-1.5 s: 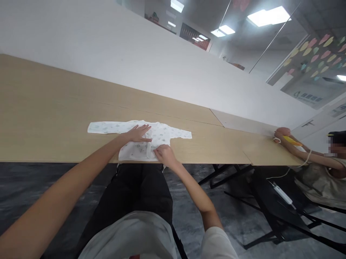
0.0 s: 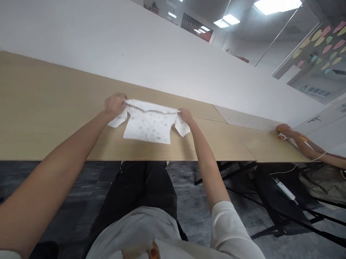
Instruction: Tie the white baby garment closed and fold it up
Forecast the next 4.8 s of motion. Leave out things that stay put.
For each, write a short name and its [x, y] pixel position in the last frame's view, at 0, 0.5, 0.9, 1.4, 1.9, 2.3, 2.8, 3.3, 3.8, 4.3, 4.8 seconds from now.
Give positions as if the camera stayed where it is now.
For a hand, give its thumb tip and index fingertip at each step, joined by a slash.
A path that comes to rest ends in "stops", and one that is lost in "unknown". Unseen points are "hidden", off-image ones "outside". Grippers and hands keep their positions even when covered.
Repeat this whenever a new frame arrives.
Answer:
white patterned baby garment: [150, 122] [152, 130] [153, 134] [153, 133] [156, 133] stops
left hand: [125, 103]/[125, 100] [116, 129]/[121, 132] [101, 137]/[108, 132] [87, 128]/[95, 124] [105, 131]/[101, 127] [103, 129]/[100, 127] [103, 129]/[100, 127] [104, 131]/[102, 129] [143, 124]/[141, 119] [144, 144]/[144, 142] [141, 144]/[146, 143]
right hand: [180, 113]/[178, 113] [184, 133]/[182, 134] [193, 141]/[190, 141] [200, 140]/[199, 138] unknown

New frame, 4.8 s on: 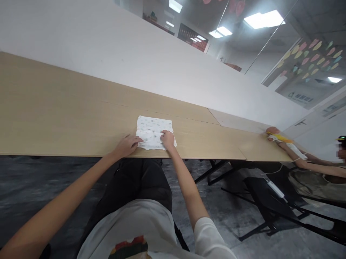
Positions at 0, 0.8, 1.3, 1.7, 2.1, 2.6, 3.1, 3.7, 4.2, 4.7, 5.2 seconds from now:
left hand: [138, 143]/[143, 143] [136, 140]/[140, 138] [137, 142]/[140, 141] [142, 124]/[141, 125] [140, 132]/[138, 125] [139, 132]/[137, 124] [142, 125]/[140, 118] [140, 125]/[134, 117] [139, 128]/[138, 122] [140, 128]/[145, 125] [145, 134]/[144, 127]
right hand: [164, 136]/[161, 132] [177, 141]/[171, 140] [175, 144]/[171, 142] [171, 131]/[171, 130] [171, 134]/[170, 129] [174, 133]/[173, 127] [173, 133]/[171, 130] [174, 132]/[171, 129] [174, 133]/[172, 130] [171, 131]/[170, 128] [163, 133]/[164, 130]

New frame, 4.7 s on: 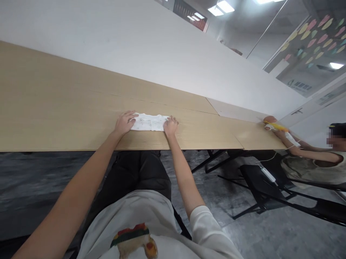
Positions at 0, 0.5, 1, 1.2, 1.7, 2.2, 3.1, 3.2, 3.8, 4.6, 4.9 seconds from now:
white patterned baby garment: [149, 122] [150, 123] [149, 122] [149, 122] [149, 122] [148, 121] [146, 128] [146, 130] [139, 133] stops
left hand: [134, 119]/[139, 116] [140, 126]/[139, 119] [134, 121]/[134, 116] [133, 121]/[134, 116] [129, 116]/[129, 111] [134, 113]/[132, 112] [126, 113]/[118, 104] unknown
right hand: [167, 122]/[166, 119] [159, 124]/[160, 121] [164, 123]/[165, 121] [164, 124]/[165, 121] [170, 121]/[170, 119] [166, 117]/[165, 117] [168, 108]/[173, 111] [166, 111]/[172, 114] [180, 121]/[179, 121] [144, 118]/[141, 117] [144, 119]/[141, 118]

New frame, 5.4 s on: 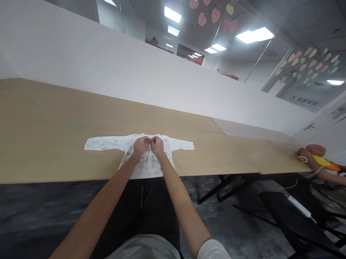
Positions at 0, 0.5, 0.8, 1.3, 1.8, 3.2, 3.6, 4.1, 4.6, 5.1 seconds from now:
left hand: [149, 142]/[151, 141] [149, 141]/[151, 139] [150, 141]/[152, 139] [151, 149]/[148, 150] [152, 146]/[151, 147] [151, 147]/[151, 148] [153, 155]/[151, 155] [151, 155]/[150, 156] [152, 154]/[152, 155] [153, 156]/[153, 155]
right hand: [153, 142]/[150, 141] [154, 141]/[151, 139] [154, 141]/[152, 138] [156, 140]/[154, 137] [153, 145]/[151, 145] [157, 144]/[157, 141] [153, 152]/[153, 153] [154, 156]/[153, 156] [154, 154]/[152, 155] [154, 155]/[153, 153]

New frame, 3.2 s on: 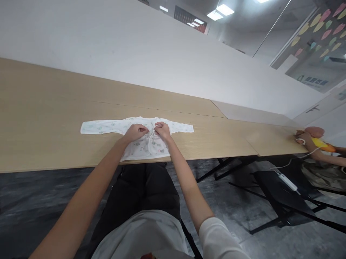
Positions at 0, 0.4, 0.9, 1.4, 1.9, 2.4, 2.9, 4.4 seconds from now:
left hand: [149, 132]/[149, 133] [151, 140]/[149, 140] [149, 140]/[148, 141] [150, 140]/[150, 141] [151, 141]/[151, 140] [151, 141]/[151, 139] [148, 127]/[152, 126] [146, 126]/[149, 125]
right hand: [155, 129]/[154, 126] [151, 137]/[151, 138] [152, 142]/[151, 142] [152, 139]/[150, 140] [152, 140]/[151, 138] [157, 138]/[155, 134] [152, 124]/[154, 125] [152, 126]/[150, 126]

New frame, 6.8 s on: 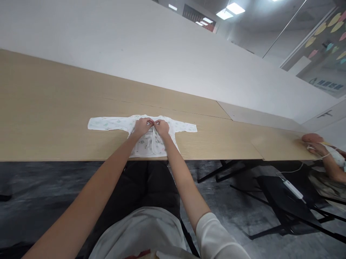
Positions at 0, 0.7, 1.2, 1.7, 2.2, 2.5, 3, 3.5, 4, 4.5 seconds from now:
left hand: [153, 123]/[154, 123] [150, 123]/[152, 122] [151, 123]/[153, 122] [151, 122]/[153, 123] [149, 122]/[151, 123] [148, 123]/[151, 122] [147, 126]/[151, 125] [153, 130]/[154, 131] [153, 129]/[154, 129] [154, 128]/[153, 128]
right hand: [153, 122]/[154, 124] [157, 123]/[154, 123] [154, 124]/[154, 124] [154, 124]/[153, 125] [155, 123]/[154, 124] [156, 123]/[153, 123] [151, 125]/[152, 127] [156, 130]/[155, 127] stops

